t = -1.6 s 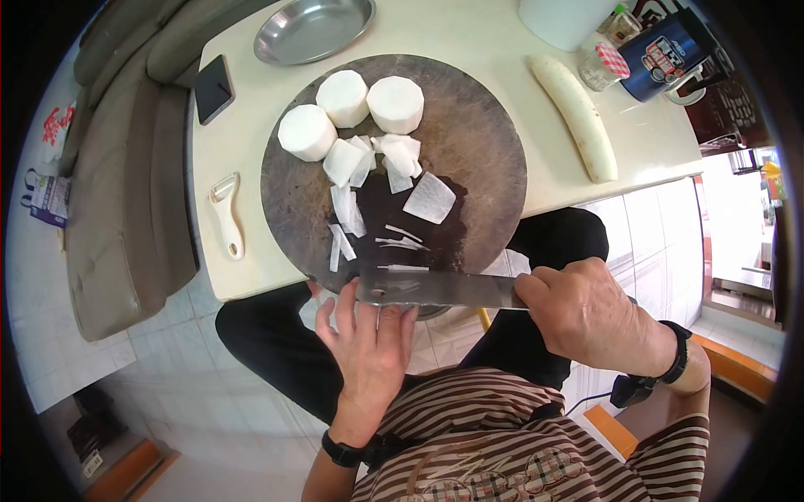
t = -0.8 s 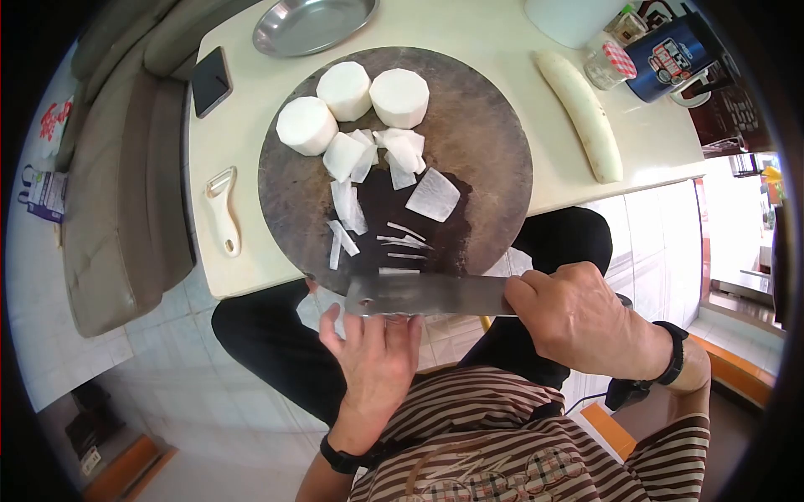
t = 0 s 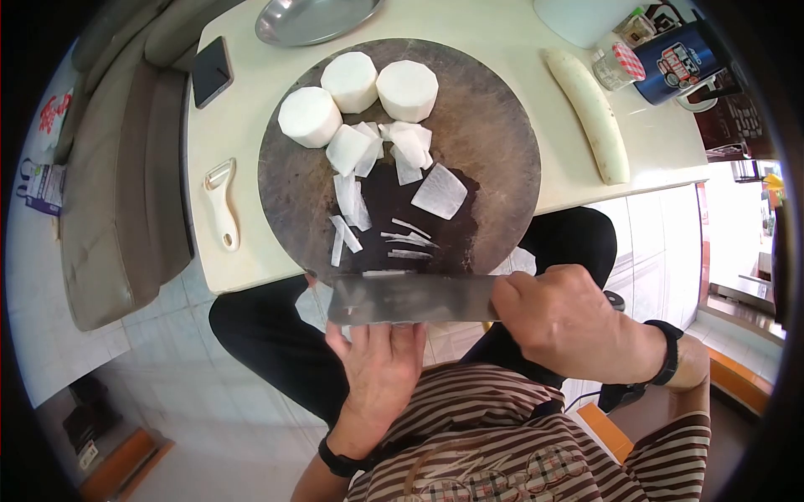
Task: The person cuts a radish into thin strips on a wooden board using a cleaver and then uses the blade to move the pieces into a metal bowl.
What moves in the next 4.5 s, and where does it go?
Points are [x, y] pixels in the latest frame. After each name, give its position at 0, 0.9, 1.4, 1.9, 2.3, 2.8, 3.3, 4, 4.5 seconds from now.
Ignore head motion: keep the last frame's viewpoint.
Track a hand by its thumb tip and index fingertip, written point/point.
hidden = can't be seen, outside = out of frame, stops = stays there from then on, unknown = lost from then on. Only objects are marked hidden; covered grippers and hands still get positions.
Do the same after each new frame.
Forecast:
steel cleaver: [416, 299] [406, 288] [385, 303] [409, 299] [432, 278] [454, 271] [454, 268] [433, 290] [431, 302]
narrow radish slice: [337, 248] [337, 248] [337, 248] [337, 248] [336, 246] [319, 241] [309, 265] hidden hidden
left hand: [416, 326]/[402, 305] [415, 328]/[397, 310] [410, 327]/[395, 309] [411, 327]/[398, 314] [354, 300]/[339, 271] [317, 267]/[315, 249] [309, 281]/[303, 261] [385, 316]/[385, 294] [385, 319]/[387, 293]
right hand: [517, 321]/[516, 308] [515, 311]/[513, 303] [497, 319]/[495, 307] [520, 318]/[516, 308] [540, 315]/[536, 303] [552, 305]/[550, 295] [554, 305]/[552, 295] [541, 335]/[534, 314] [539, 333]/[538, 318]

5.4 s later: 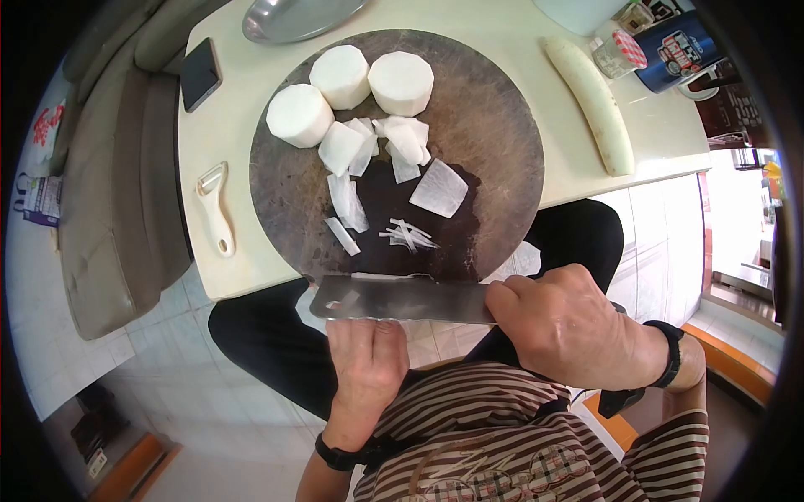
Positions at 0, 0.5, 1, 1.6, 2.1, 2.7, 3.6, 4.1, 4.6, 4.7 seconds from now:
steel cleaver: [402, 300] [388, 285] [358, 291] [381, 291] [383, 289] [336, 298] [414, 227] [381, 260] [362, 280] [359, 280]
narrow radish slice: [342, 236] [342, 236] [342, 236] [342, 236] [342, 236] [342, 236] [346, 240] [377, 288] hidden hidden
left hand: [385, 319]/[387, 304] [386, 319]/[387, 304] [386, 320]/[388, 304] [384, 318]/[387, 298] [385, 318]/[385, 300] [387, 322]/[386, 299] [346, 272]/[340, 236] [383, 305]/[371, 286] [383, 311]/[383, 300] [382, 309]/[382, 297]
right hand: [519, 325]/[517, 313] [509, 315]/[507, 308] [480, 311]/[474, 305] [501, 317]/[502, 308] [504, 310]/[495, 299] [458, 315]/[448, 307] [492, 277]/[512, 279] [481, 299]/[494, 297] [480, 327]/[480, 315] [480, 328]/[479, 316]

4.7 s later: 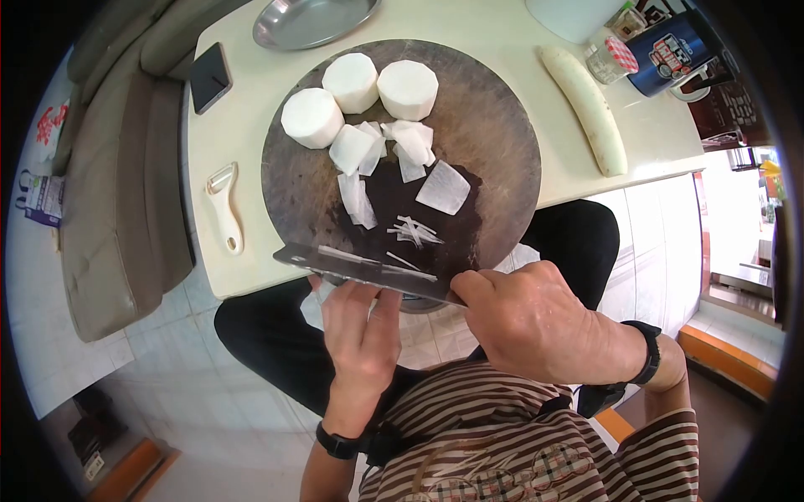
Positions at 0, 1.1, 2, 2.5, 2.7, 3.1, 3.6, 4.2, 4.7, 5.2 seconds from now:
steel cleaver: [368, 272] [348, 275] [361, 289] [349, 279] [365, 260] [371, 250] [372, 275] [388, 277] [352, 266] [393, 206]
left hand: [389, 304]/[389, 291] [392, 311]/[391, 298] [388, 312]/[388, 301] [390, 312]/[394, 293] [399, 304]/[395, 289] [401, 301]/[401, 284] [399, 309]/[400, 290] [399, 306]/[402, 286] [399, 305]/[402, 285] [378, 276]/[378, 256]
right hand: [485, 318]/[484, 305] [463, 321]/[465, 307] [473, 327]/[473, 313] [468, 321]/[463, 305] [474, 313]/[471, 298] [476, 299]/[477, 288] [488, 312]/[484, 302] [495, 321]/[491, 306] [464, 304]/[462, 295] [479, 269]/[492, 263]

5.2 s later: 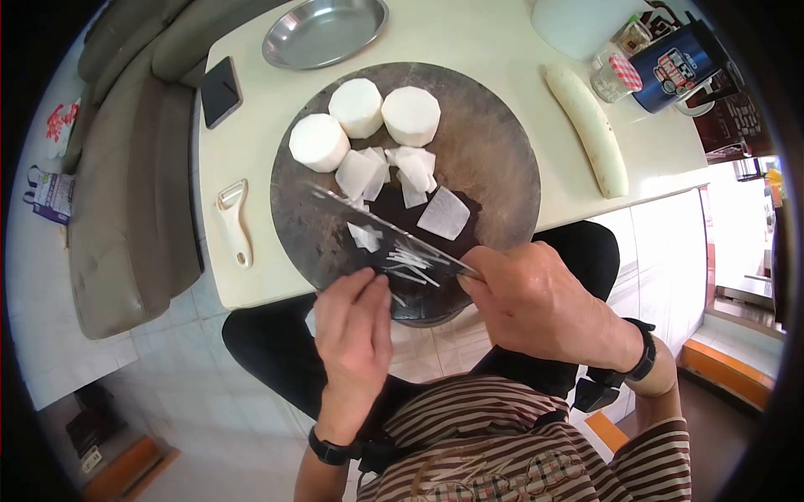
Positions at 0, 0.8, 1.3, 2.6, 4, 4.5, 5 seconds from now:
steel cleaver: [394, 233] [421, 239] [401, 323] [404, 289] [365, 283] [340, 300] [371, 304]
thin wide radish slice: [357, 226] [331, 220] [272, 248] hidden hidden hidden hidden
left hand: [380, 296]/[379, 279] [324, 229]/[319, 203] [277, 258]/[264, 229] [399, 314]/[400, 299] [395, 316]/[394, 304] [391, 321]/[393, 305] [387, 321]/[391, 308]
right hand: [474, 294]/[486, 289] [492, 299]/[505, 297] [509, 353]/[504, 342] [516, 325]/[508, 313] [471, 324]/[468, 313] [448, 330]/[441, 321] [477, 340]/[474, 327]

